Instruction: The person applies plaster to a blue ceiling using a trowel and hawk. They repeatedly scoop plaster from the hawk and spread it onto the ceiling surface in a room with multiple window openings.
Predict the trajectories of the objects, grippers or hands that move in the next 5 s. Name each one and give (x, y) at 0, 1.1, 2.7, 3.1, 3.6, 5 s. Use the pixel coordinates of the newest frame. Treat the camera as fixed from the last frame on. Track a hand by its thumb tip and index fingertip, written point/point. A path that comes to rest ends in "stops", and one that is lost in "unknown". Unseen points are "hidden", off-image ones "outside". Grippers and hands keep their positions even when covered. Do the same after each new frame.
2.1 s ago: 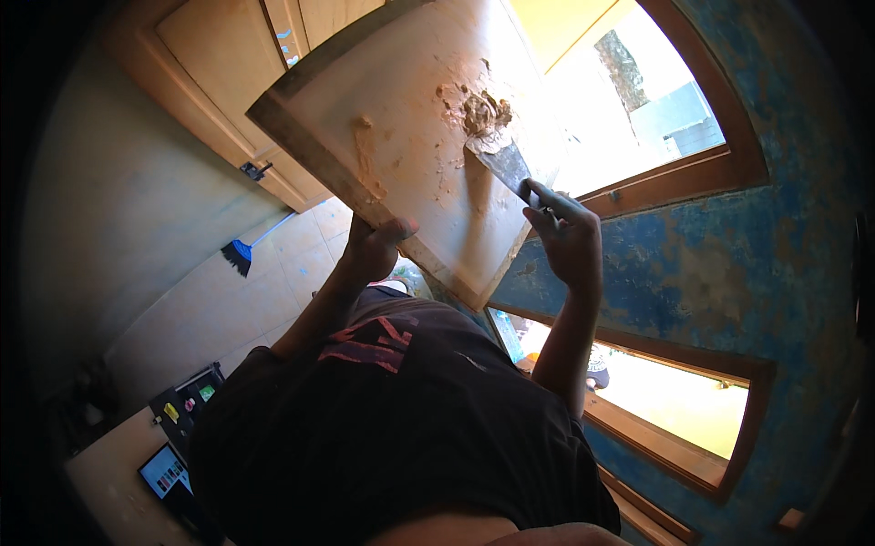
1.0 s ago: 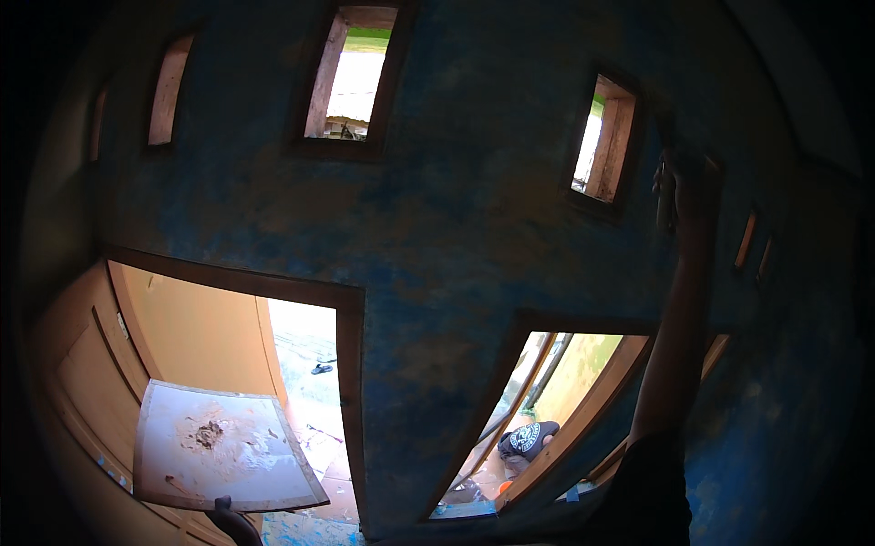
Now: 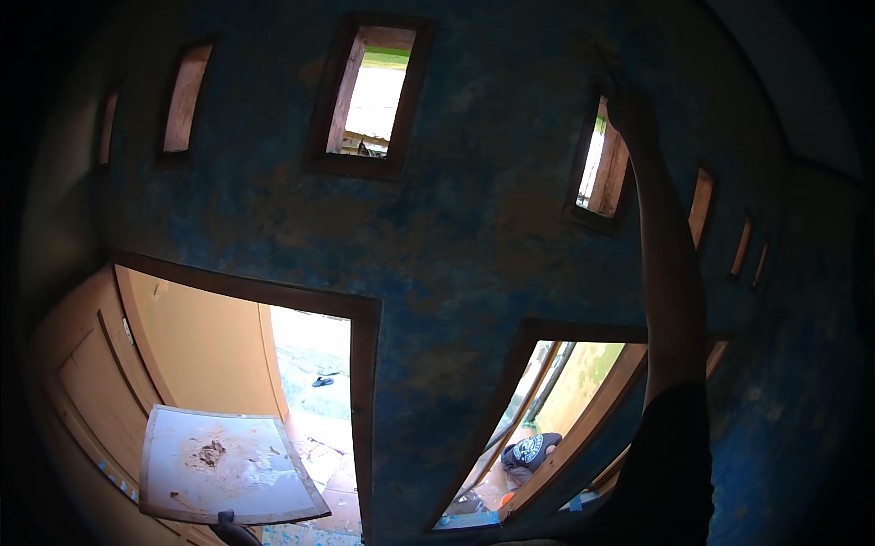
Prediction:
metal putty knife (trowel): (611, 79) (574, 86) (628, 71) (659, 95) (658, 105) (642, 100)
right hand: (611, 93)/(619, 94) (569, 67)/(576, 63) (649, 84)/(646, 72) (655, 96)/(655, 82) (666, 115)/(663, 88) (642, 100)/(647, 75)

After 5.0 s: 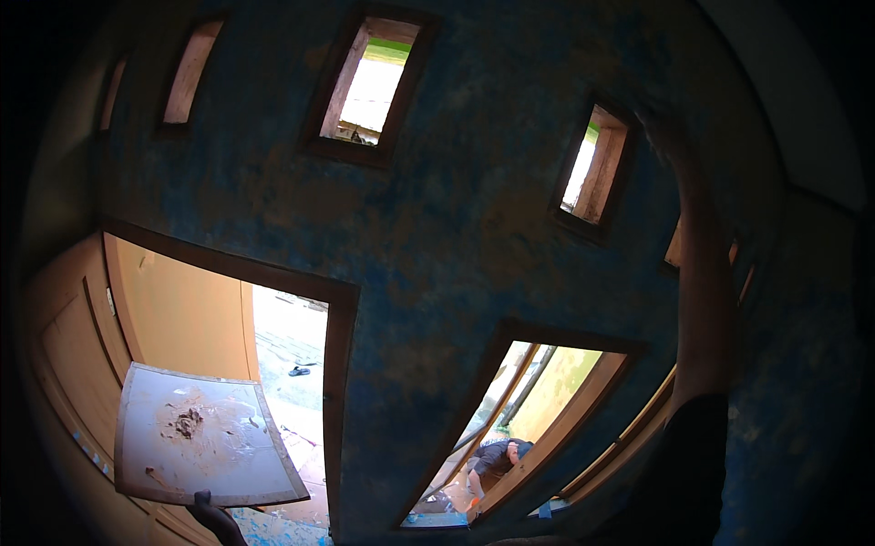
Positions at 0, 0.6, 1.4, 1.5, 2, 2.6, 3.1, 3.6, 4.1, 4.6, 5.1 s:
metal putty knife (trowel): (643, 117) (632, 117) (661, 89) (631, 71) (639, 101) hidden hidden (619, 102) (655, 155) (596, 156) (605, 86)
right hand: (642, 117)/(649, 95) (626, 121)/(634, 110) (668, 96)/(671, 79) (647, 74)/(648, 58) (650, 125)/(652, 104) unknown

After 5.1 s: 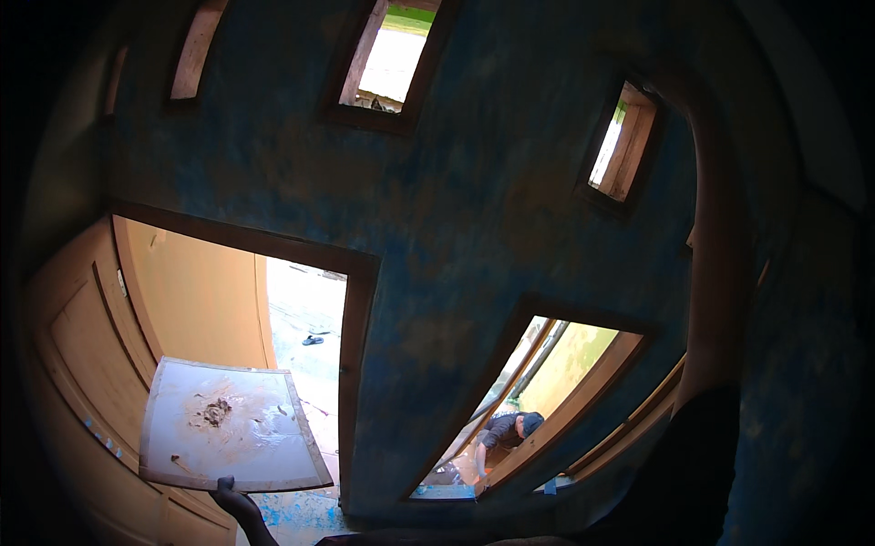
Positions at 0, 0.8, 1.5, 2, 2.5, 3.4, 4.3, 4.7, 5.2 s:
square white plaster board (hawk): (228, 425) (222, 440) (225, 443) (230, 444) (235, 422) (251, 419) (212, 463) (217, 477) (221, 477)
metal putty knife (trowel): (641, 79) outside outside outside outside outside (494, 545) (491, 523) (474, 506)
left hand: (223, 485)/(205, 470) (229, 465)/(225, 440) (226, 461)/(214, 433) (235, 458)/(223, 431) (232, 435)/(231, 410) (257, 426)/(262, 417) (214, 484)/(214, 469) (217, 512)/(211, 496) (219, 520)/(213, 504)
right hand: (626, 72)/(636, 69) outside outside outside outside outside outside/(502, 544) (497, 541)/(495, 520) (493, 527)/(480, 504)

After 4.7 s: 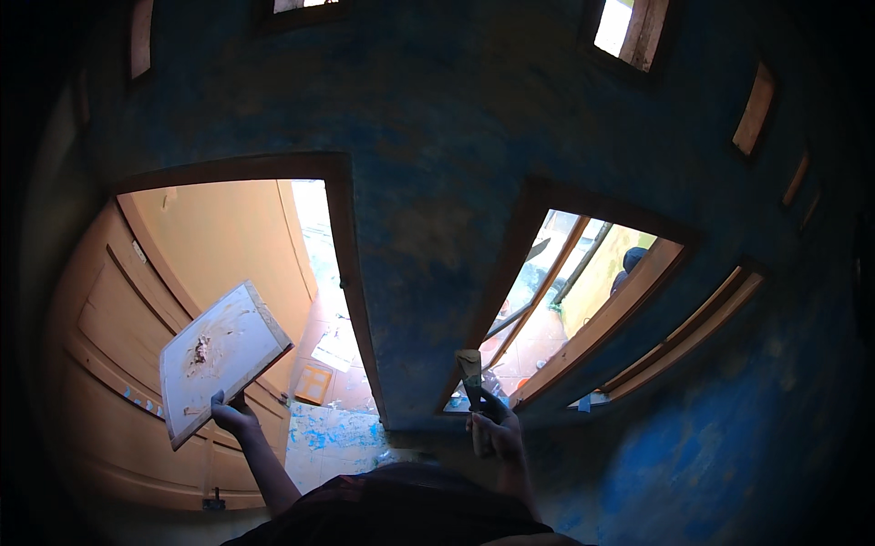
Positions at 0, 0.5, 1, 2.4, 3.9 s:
square white plaster board (hawk): (219, 359) (224, 361) (226, 364) (256, 385) (267, 405)
metal putty knife (trowel): (474, 396) (450, 370) (510, 314) (340, 365) (375, 329)
left hand: (216, 393)/(215, 381) (219, 401)/(219, 391) (219, 399)/(220, 387) (197, 425)/(198, 413) (203, 432)/(203, 421)
right hand: (479, 418)/(481, 393) (465, 396)/(459, 370) (517, 339)/(499, 338) (365, 379)/(350, 366) (391, 337)/(379, 318)

